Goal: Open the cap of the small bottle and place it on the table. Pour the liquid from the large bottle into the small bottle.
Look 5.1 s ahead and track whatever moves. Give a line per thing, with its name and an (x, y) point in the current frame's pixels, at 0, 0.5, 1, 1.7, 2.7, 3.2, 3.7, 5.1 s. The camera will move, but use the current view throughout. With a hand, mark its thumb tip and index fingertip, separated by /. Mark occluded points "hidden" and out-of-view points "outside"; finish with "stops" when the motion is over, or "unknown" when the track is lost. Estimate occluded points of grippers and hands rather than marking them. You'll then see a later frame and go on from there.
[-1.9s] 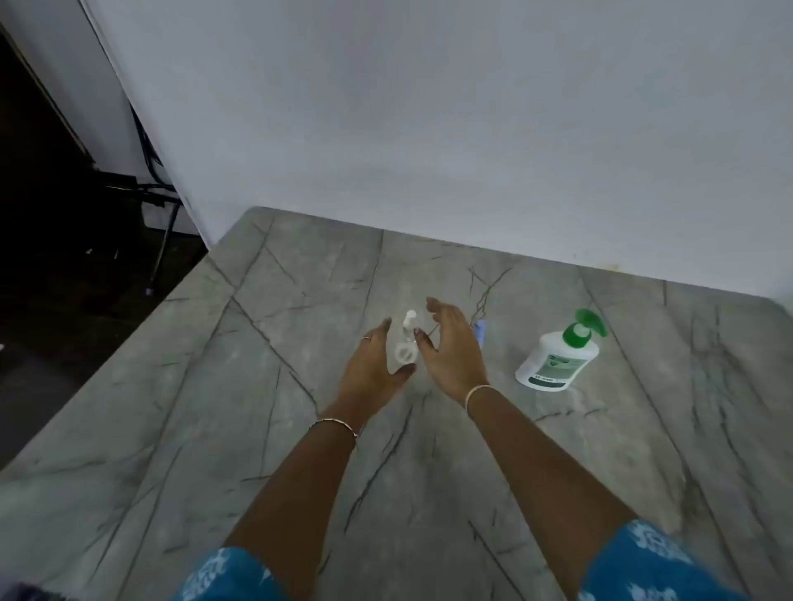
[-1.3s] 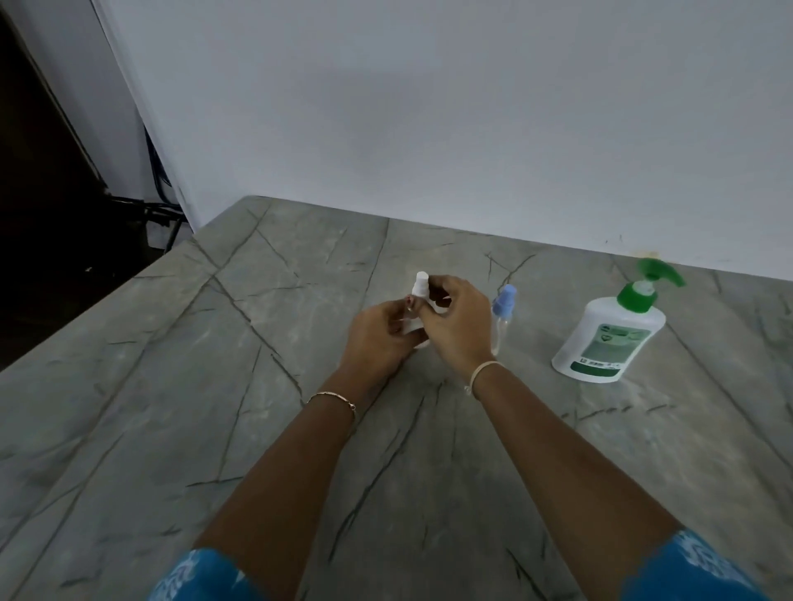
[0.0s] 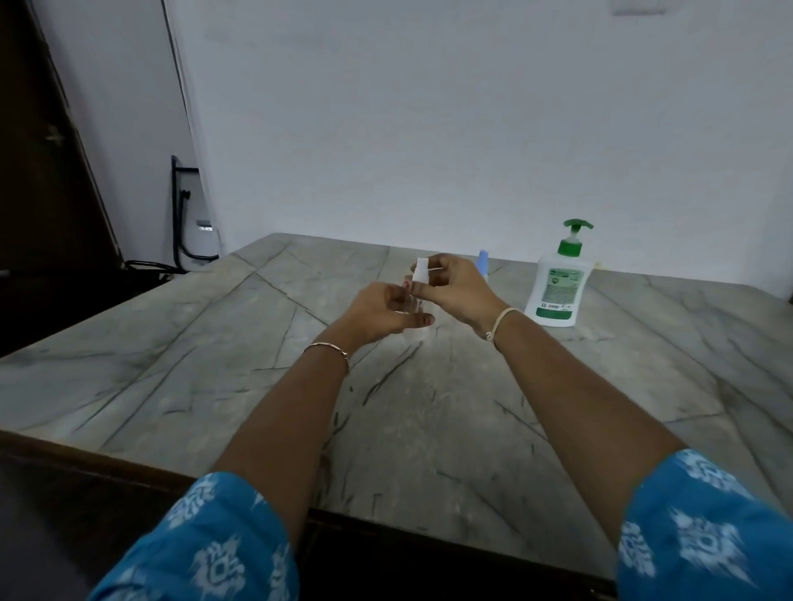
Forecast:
small clear plastic bottle: (416, 309) (412, 298) (416, 312) (415, 313) (416, 309) (424, 313) (435, 314) (442, 314)
white spray cap with tube: (421, 270) (417, 263) (419, 270) (417, 267) (479, 314) (476, 324) stops
left hand: (433, 319)/(418, 313) (429, 310)/(415, 303) (429, 318)/(418, 307) (428, 320)/(417, 308) (426, 325)/(415, 307) (434, 326)/(420, 308) (455, 325)/(438, 302) (455, 325)/(445, 301)
right hand: (405, 284)/(415, 270) (412, 275)/(420, 267) (416, 284)/(427, 276) (411, 277)/(420, 270) (466, 316)/(479, 311) (474, 302)/(483, 305) (569, 251)/(610, 249) (550, 245)/(565, 216)

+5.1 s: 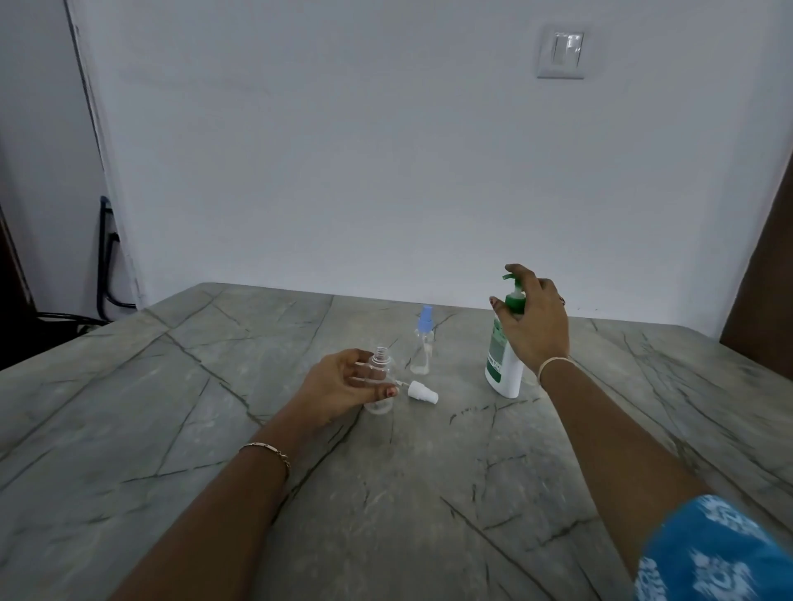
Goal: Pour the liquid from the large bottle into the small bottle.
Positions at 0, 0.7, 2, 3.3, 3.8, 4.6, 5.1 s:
large white bottle with green pump: (506, 351) (507, 347) (483, 395) (451, 398) stops
left hand: (394, 397)/(385, 366) (394, 394)/(385, 363) (402, 396)/(382, 354) (399, 388)/(385, 358) (400, 389)/(388, 357) (388, 368)/(386, 354) (389, 367)/(385, 354)
right hand: (495, 299)/(508, 269) (496, 336)/(530, 268) (438, 387)/(440, 283) (408, 400)/(390, 330) (412, 403)/(379, 316) (407, 401)/(381, 325) (406, 400)/(386, 334)

